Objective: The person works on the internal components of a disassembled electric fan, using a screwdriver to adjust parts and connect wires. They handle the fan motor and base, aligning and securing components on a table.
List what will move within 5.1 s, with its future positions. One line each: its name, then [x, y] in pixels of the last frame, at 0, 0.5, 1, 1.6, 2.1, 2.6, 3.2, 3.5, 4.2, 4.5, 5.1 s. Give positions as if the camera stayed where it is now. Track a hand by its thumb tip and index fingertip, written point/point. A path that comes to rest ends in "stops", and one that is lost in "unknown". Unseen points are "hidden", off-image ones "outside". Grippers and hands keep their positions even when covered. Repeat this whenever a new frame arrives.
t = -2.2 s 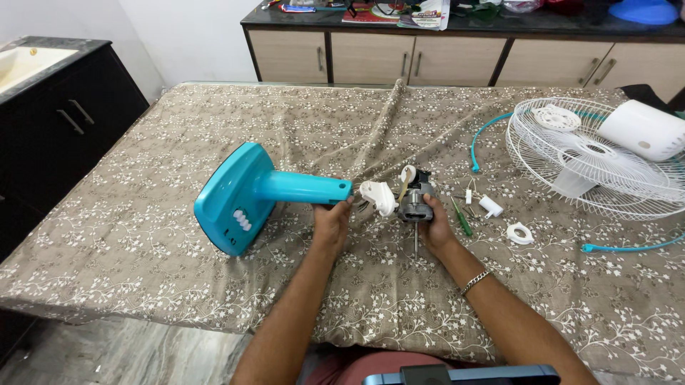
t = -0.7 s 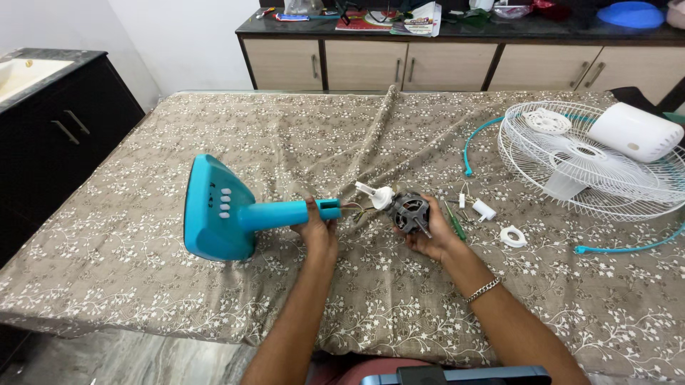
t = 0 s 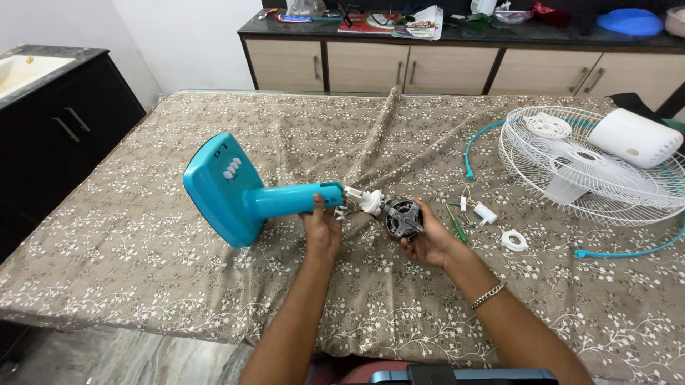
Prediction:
teal fan base with stand: [253, 200] [266, 184] [278, 172] [276, 172] [278, 172] [270, 190] [265, 194] [263, 196] [263, 203] stops
fan motor with white bracket: [399, 216] [394, 216] [395, 213] [392, 216] [391, 217] [393, 223] [392, 223] [392, 226] stops
left hand: [316, 197]/[303, 190] [322, 198]/[299, 195] [314, 193]/[305, 189] [318, 190]/[326, 187] [328, 196]/[331, 186] [332, 204]/[331, 200] [332, 210]/[327, 198] [334, 210]/[327, 193] [340, 215]/[332, 197] [339, 216]/[332, 199] [343, 221]/[339, 206]
right hand: [419, 199]/[388, 220] [417, 206]/[387, 227] [425, 203]/[395, 237] [391, 190]/[408, 185] [369, 209]/[387, 195] [364, 213]/[377, 182] [359, 214]/[373, 180] [363, 218]/[371, 181] [363, 225]/[371, 185] [360, 226]/[371, 186] [355, 230]/[362, 192]

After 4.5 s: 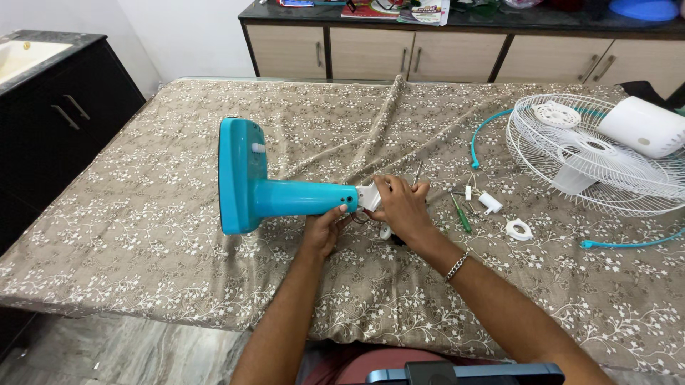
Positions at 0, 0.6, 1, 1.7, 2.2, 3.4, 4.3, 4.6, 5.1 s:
left hand: [344, 207]/[337, 190] [348, 212]/[344, 197] [348, 210]/[343, 196] [345, 210]/[343, 200] [344, 210]/[341, 198] [346, 215]/[342, 202] stops
right hand: [365, 217]/[377, 177] [360, 222]/[367, 183] [363, 220]/[366, 184] [362, 222]/[363, 217] [365, 237]/[362, 224] [371, 205]/[383, 191] [421, 182]/[414, 190] [440, 181]/[441, 186] [479, 208]/[481, 206]

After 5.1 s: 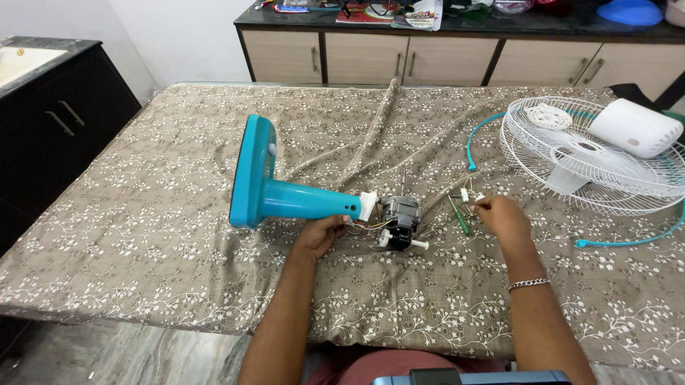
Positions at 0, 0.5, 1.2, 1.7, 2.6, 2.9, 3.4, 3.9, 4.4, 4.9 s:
teal fan base with stand: [274, 194] [274, 195] [272, 195] [271, 198] [270, 198] [269, 199] [269, 198] [261, 205] stops
white wing knob bolt: [464, 195] [464, 195] [464, 195] [462, 190] [427, 181] [367, 199] [369, 194] [370, 189] [372, 184] [344, 201]
right hand: [475, 209]/[477, 207] [471, 214]/[471, 213] [477, 202]/[477, 198] [457, 195]/[467, 184] [428, 162]/[421, 173] [359, 199]/[366, 192] [361, 198]/[367, 191] [370, 189]/[378, 187] [372, 188]/[366, 175] [349, 208]/[346, 194]

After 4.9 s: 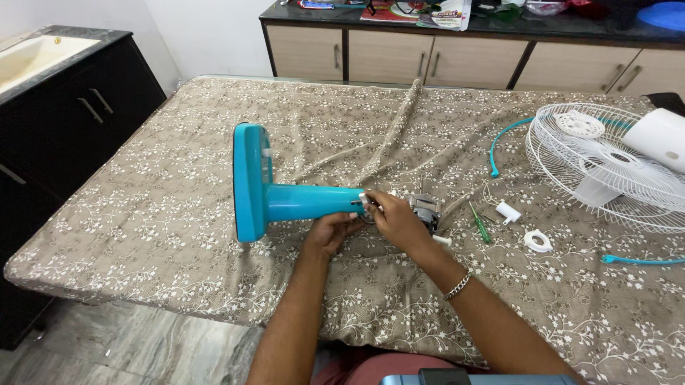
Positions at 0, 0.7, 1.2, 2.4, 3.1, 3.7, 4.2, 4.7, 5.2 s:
fan motor with white bracket: [421, 214] [421, 214] [421, 214] [407, 223] [413, 216] [413, 216] [413, 216] [413, 216] [415, 221]
white wing knob bolt: [364, 200] [357, 200] hidden [386, 189] [359, 211] [361, 207] [364, 206] stops
left hand: [353, 214]/[352, 195] [351, 212]/[349, 196] [351, 212]/[346, 194] [352, 217]/[354, 205] [353, 219]/[355, 205] [354, 220]/[355, 207] [355, 219]/[357, 210] [350, 218]/[350, 204] [347, 217]/[347, 206]
right hand: [367, 208]/[366, 193] [363, 210]/[363, 195] [363, 233]/[378, 199] [383, 188]/[376, 185] [355, 223]/[360, 198] [355, 231]/[360, 210] [352, 212]/[358, 198] [377, 210]/[397, 182] [403, 226]/[412, 195]

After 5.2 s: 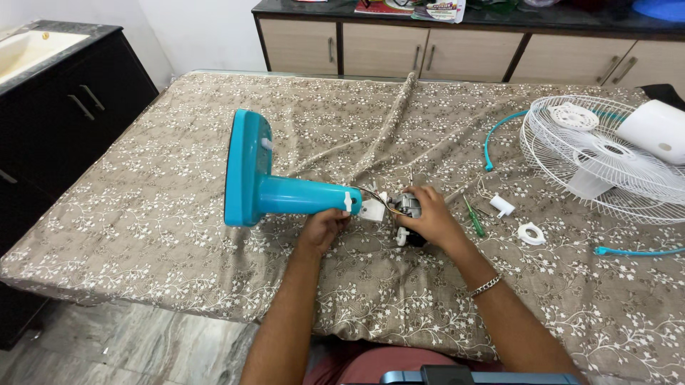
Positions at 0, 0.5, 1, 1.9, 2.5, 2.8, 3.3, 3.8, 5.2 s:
teal fan base with stand: [269, 190] [271, 185] [278, 191] [284, 187] [285, 188] [287, 185] [295, 202] [301, 184] [302, 181]
fan motor with white bracket: [409, 215] [414, 217] [419, 214] [417, 222] [420, 222] [428, 217] stops
left hand: [343, 212]/[342, 201] [343, 212]/[344, 202] [353, 211]/[354, 201] [354, 214]/[361, 204] [357, 213]/[363, 205] [357, 213]/[362, 208] [366, 221]/[369, 213] [367, 211]/[374, 202] [368, 212]/[374, 204]
right hand: [398, 220]/[408, 189] [400, 221]/[415, 192] [404, 217]/[419, 193] [383, 191]/[389, 181] [389, 195]/[388, 184] [392, 197]/[386, 185] [384, 200]/[389, 179] [427, 184]/[431, 181] [492, 217]/[498, 215]

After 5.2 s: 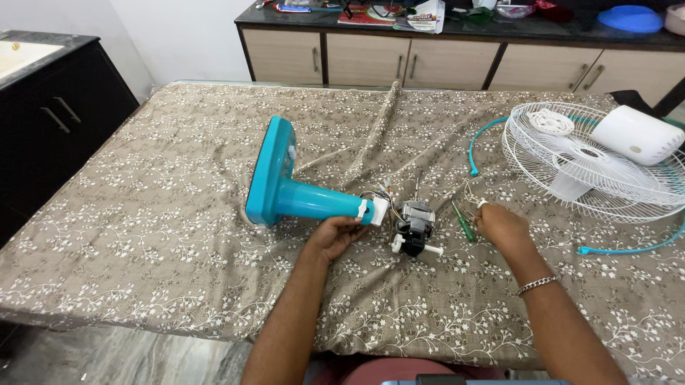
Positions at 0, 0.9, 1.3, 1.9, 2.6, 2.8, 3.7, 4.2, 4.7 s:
small metal screw: hidden [387, 205] [358, 229] [355, 235] [357, 235] [358, 237] stops
left hand: [357, 221]/[361, 213] [365, 236]/[357, 239] [356, 237]/[359, 226] [352, 238]/[354, 234] [355, 235]/[353, 233] [357, 236]/[353, 235] [356, 236]/[352, 239] [358, 233]/[353, 244] [356, 238]/[360, 239]
right hand: [476, 220]/[482, 218] [393, 211]/[388, 203] [365, 233]/[362, 228] [364, 236]/[357, 242] [364, 238]/[362, 244] [367, 236]/[361, 249] [368, 234]/[366, 249] [365, 243]/[368, 238] [363, 243]/[371, 236]

